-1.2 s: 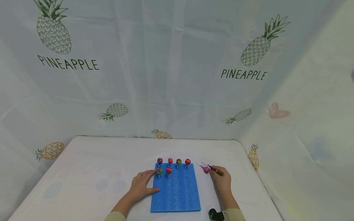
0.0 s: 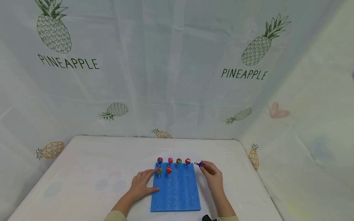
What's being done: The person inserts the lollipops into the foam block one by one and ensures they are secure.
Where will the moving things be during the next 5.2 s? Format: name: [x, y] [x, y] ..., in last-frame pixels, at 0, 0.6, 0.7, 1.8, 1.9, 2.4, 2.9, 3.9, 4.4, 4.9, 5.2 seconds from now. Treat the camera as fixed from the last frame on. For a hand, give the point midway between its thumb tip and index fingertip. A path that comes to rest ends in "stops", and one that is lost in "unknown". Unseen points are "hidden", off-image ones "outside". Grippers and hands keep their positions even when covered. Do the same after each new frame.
dark purple wrapped lollipop: [201, 165] [193, 168] [193, 169] [190, 173] [190, 173] [189, 172] [186, 170] [180, 170] stops
right hand: [203, 167] [194, 170] [193, 171] [190, 175] [190, 175] [189, 174] [185, 172] [178, 172] stops

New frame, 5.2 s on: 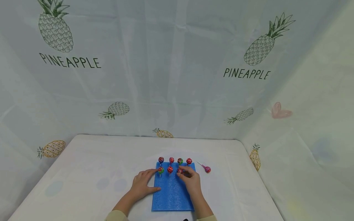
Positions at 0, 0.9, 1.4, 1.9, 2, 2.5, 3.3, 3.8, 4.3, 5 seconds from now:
right hand: [179, 172] [181, 173] [194, 174] [206, 174] [207, 173] [209, 170] [209, 172] [212, 171] stops

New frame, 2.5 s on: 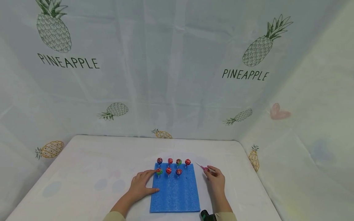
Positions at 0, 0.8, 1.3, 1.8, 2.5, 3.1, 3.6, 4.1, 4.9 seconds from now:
pink and red wrapped lollipop: [206, 170] [206, 170] [209, 171] [210, 171] [210, 172] [211, 173] [211, 173] [212, 169] [200, 168]
right hand: [208, 171] [208, 173] [211, 172] [212, 173] [213, 173] [213, 174] [215, 174] [215, 169] [200, 169]

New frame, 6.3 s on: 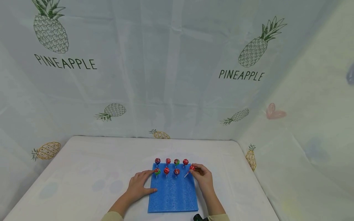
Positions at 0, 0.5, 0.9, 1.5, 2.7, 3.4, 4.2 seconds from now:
pink and red wrapped lollipop: [192, 168] [192, 169] [191, 168] [187, 169] [186, 170] [185, 171] hidden
right hand: [192, 170] [191, 171] [191, 171] [187, 171] [185, 173] [184, 173] unknown

